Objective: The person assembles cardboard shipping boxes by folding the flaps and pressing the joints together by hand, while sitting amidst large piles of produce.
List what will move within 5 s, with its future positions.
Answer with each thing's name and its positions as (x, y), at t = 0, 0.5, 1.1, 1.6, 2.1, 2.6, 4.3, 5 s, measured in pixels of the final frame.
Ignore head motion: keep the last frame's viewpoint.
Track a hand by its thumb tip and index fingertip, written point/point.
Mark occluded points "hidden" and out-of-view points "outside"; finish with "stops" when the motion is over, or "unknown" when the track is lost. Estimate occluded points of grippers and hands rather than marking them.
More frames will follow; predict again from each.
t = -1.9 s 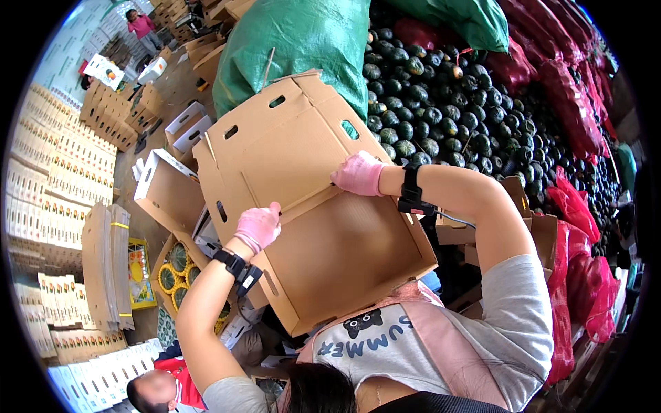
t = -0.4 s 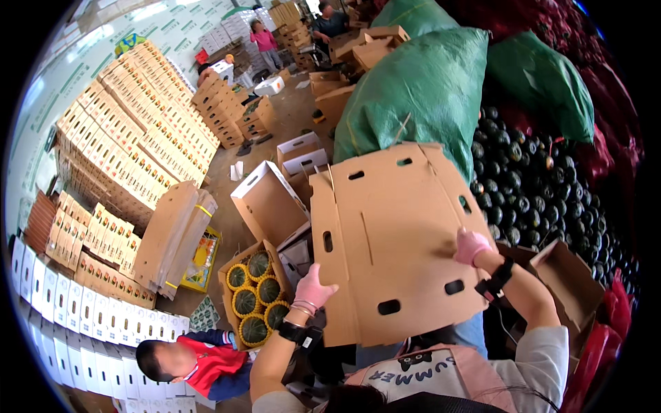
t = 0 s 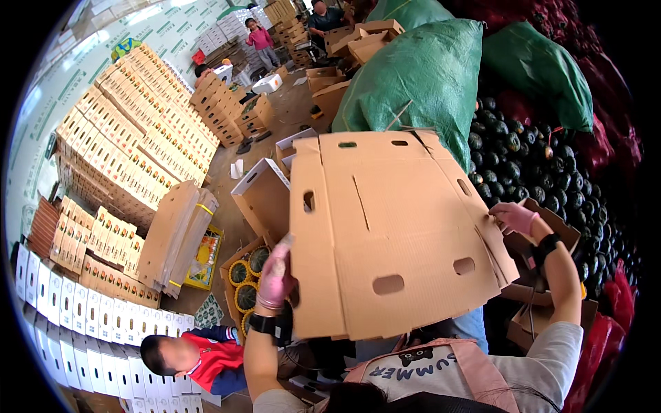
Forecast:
brown cardboard box: (393, 235) (390, 188) (411, 272) (401, 251) (393, 265) (409, 273) (413, 313) (529, 245)
left hand: (290, 256)/(296, 235) (256, 198)/(262, 196) (297, 279)/(296, 279) (368, 312)/(352, 295) (389, 344)/(392, 331) (352, 266)/(332, 247) (380, 289)/(382, 258) (340, 298)/(324, 275)
right hand: (497, 219)/(490, 215) (496, 153)/(497, 141) (521, 204)/(514, 214) (486, 275)/(488, 259) (460, 322)/(443, 310) (486, 227)/(484, 214) (454, 254)/(450, 233) (569, 280)/(575, 261)

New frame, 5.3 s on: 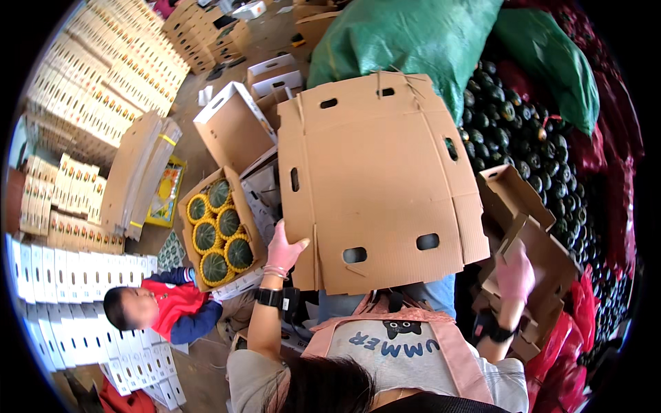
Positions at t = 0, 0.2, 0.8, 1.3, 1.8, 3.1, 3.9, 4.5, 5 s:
brown cardboard box: (377, 184) (378, 183) (376, 181) (381, 175) (382, 181) (370, 178) (361, 151) (379, 210) (376, 201)
left hand: (305, 241)/(287, 219) (306, 238)/(285, 218) (325, 269)/(318, 272) (329, 271)/(324, 270) (328, 271)/(321, 271) (306, 227)/(280, 210) (207, 151)/(230, 149) (309, 302)/(313, 287) (317, 260)/(307, 244)
right hand: (502, 257)/(523, 243) (455, 199)/(479, 183) (440, 219)/(449, 190) (453, 209)/(472, 182) (463, 207)/(486, 186) (449, 193)/(470, 172) (516, 98)/(505, 103) (479, 279)/(466, 271) (446, 256)/(461, 237)

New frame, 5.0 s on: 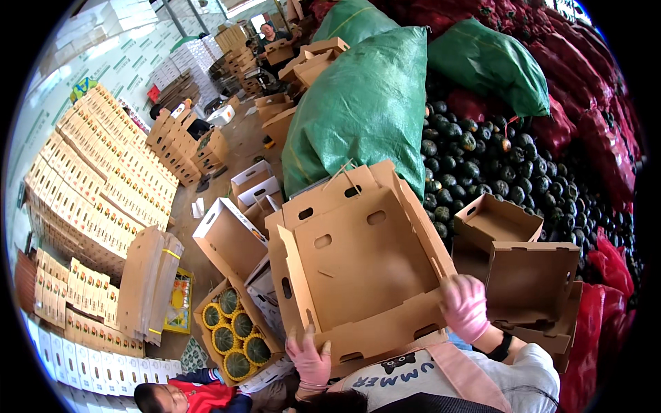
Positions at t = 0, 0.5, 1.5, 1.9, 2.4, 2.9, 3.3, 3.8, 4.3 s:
brown cardboard box: (367, 279) (365, 286) (380, 290) (380, 305) (392, 309) (396, 323) (387, 310) (448, 221) (581, 300)
brown cardboard box: (330, 196) (330, 196) (330, 196) (330, 196) (330, 196) (330, 196) (330, 196) (330, 196) (363, 278)
left hand: (325, 342)/(313, 331) (358, 364)/(367, 345) (267, 242)/(246, 238) (313, 304)/(315, 295) (326, 288)/(312, 277) (348, 311)/(346, 279) (346, 291)/(350, 271) (290, 313)/(272, 292) (303, 321)/(287, 313)
right hand: (438, 306)/(445, 285) (425, 339)/(408, 330) (428, 235)/(429, 223) (427, 242)/(417, 239) (450, 225)/(442, 206) (432, 277)/(410, 246) (417, 257)/(415, 246) (516, 241)/(520, 210) (472, 262)/(484, 249)

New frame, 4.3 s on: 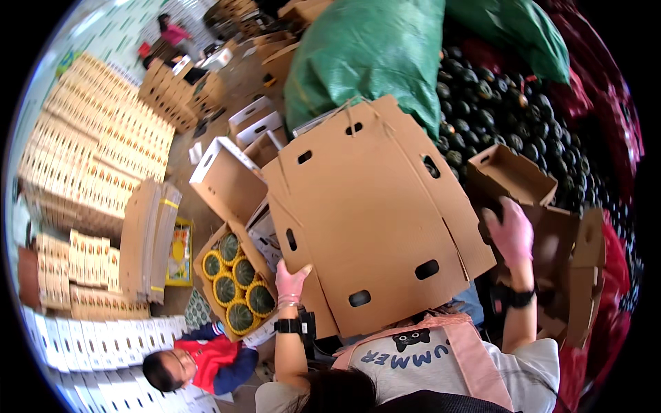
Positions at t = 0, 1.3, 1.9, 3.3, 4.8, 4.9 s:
brown cardboard box: (372, 219) (368, 204) (391, 205) (389, 235) (391, 247) (393, 244)
left hand: (308, 266)/(291, 258) (314, 245)/(302, 236) (339, 247)/(306, 241) (255, 241)/(264, 249) (379, 326)/(383, 313) (378, 329)/(383, 314)
right hand: (492, 212)/(504, 199) (466, 183)/(468, 160) (472, 189)/(485, 164) (506, 162)/(499, 170) (454, 295)/(440, 291) (453, 296)/(440, 294)

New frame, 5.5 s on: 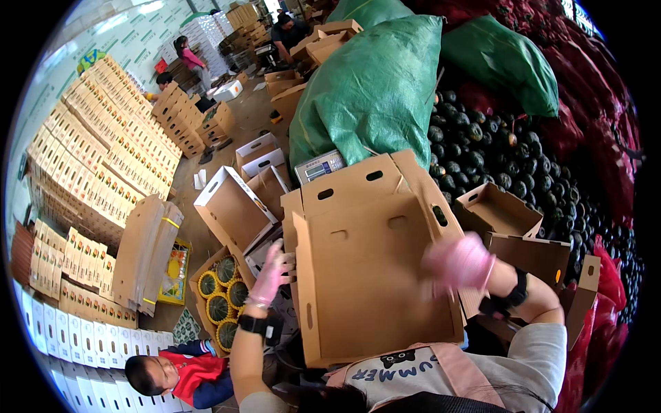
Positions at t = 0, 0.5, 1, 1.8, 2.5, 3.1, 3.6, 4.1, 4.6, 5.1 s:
brown cardboard box: (377, 284) (379, 300) (400, 300) (421, 222) hidden hidden hidden hidden hidden hidden
brown cardboard box: (351, 186) (351, 186) (351, 186) (351, 186) (370, 251) (364, 251) (367, 245) (383, 281) (389, 293) (374, 252)
left hand: (282, 248)/(284, 241) (293, 272)/(307, 270) (329, 306)/(330, 273) (293, 241)/(274, 209) (302, 307)/(285, 288) (309, 309)/(283, 289) (301, 282)/(295, 274) (244, 265)/(253, 263) (337, 374)/(332, 368) (336, 325)/(317, 303)
right hand: (430, 287)/(431, 262) (438, 234)/(424, 234) (458, 240)/(445, 242) (483, 212)/(482, 210) (594, 296)/(600, 305) (446, 253)/(451, 214) (434, 216)/(438, 207) (491, 190)/(485, 187) (494, 297)/(485, 293) (437, 290)/(440, 252)

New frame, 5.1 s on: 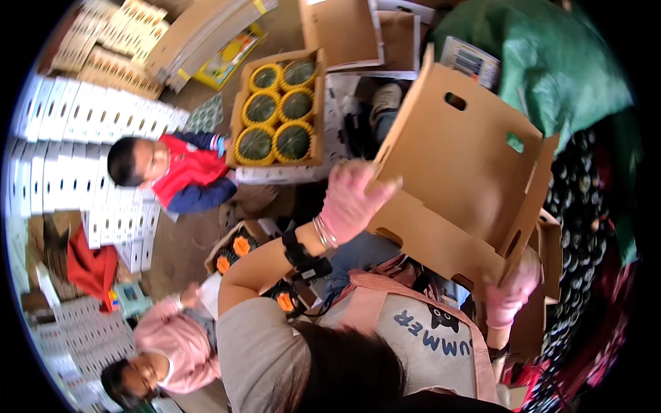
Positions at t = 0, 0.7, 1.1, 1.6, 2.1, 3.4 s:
brown cardboard box: (465, 176) (442, 198) (444, 208) (450, 237) (446, 237) (442, 241)
left hand: (385, 214)/(390, 177) (391, 239)/(409, 210) (414, 143)/(422, 139) (413, 193)/(426, 163) (429, 177)/(447, 152) (373, 205)/(396, 153)
right hand: (485, 266)/(525, 246) (474, 283)/(478, 265) (535, 218)/(522, 199) (568, 234)/(546, 220) (501, 211)/(515, 195) (495, 291)/(505, 278)

